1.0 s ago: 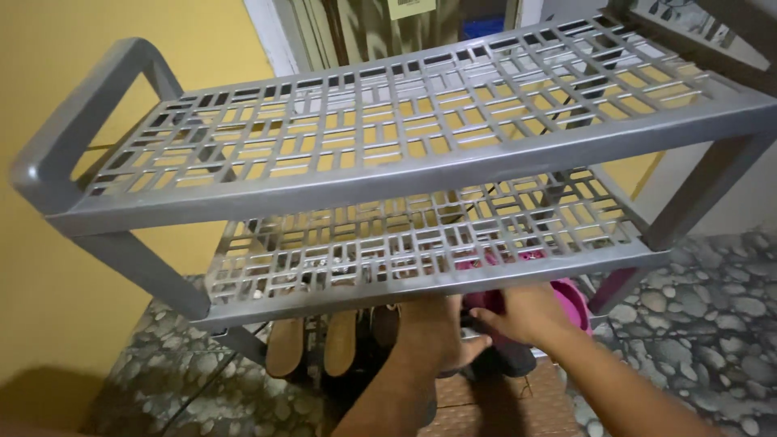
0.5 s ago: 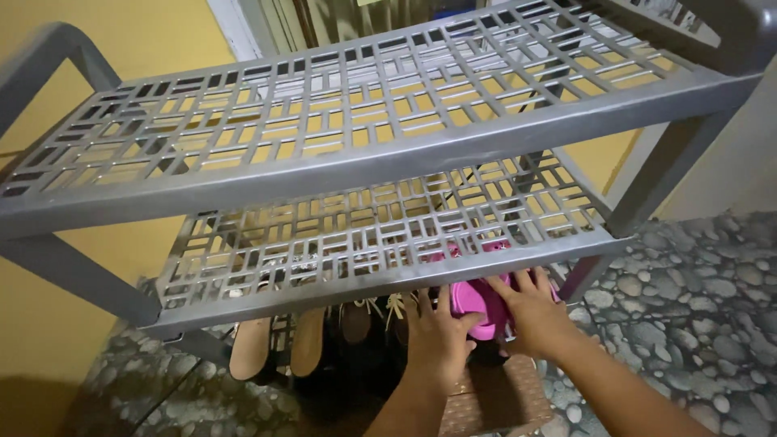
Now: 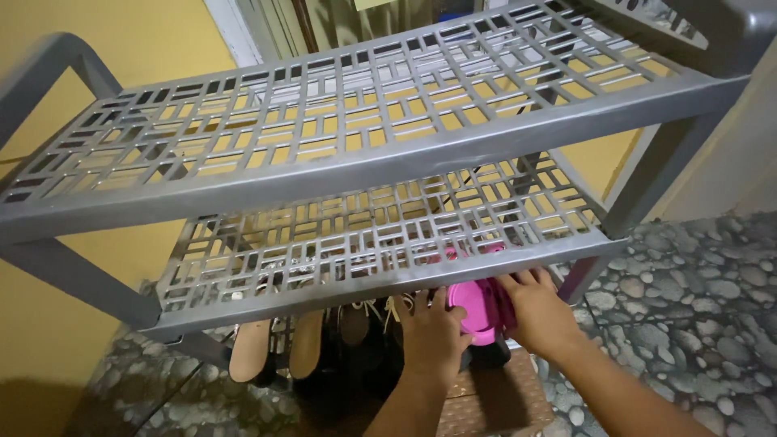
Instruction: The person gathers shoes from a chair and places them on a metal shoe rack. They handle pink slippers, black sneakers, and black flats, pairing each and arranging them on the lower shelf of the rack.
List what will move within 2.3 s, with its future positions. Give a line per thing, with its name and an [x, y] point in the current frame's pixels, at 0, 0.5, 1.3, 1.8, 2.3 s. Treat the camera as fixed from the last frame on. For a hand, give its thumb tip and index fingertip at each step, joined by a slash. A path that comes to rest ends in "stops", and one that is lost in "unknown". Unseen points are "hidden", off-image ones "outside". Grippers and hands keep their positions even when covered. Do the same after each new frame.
black sneaker with white laces: [356, 337] [356, 337] [369, 365] [369, 361] [360, 333]
left hand: [468, 337]/[457, 320] [466, 334]/[448, 297] [364, 341]/[365, 334] [362, 358]/[357, 330] [278, 371]/[268, 322]
right hand: [515, 332]/[495, 271] [497, 356]/[480, 278] [414, 368]/[395, 314] [409, 369]/[411, 336] [308, 410]/[291, 354]

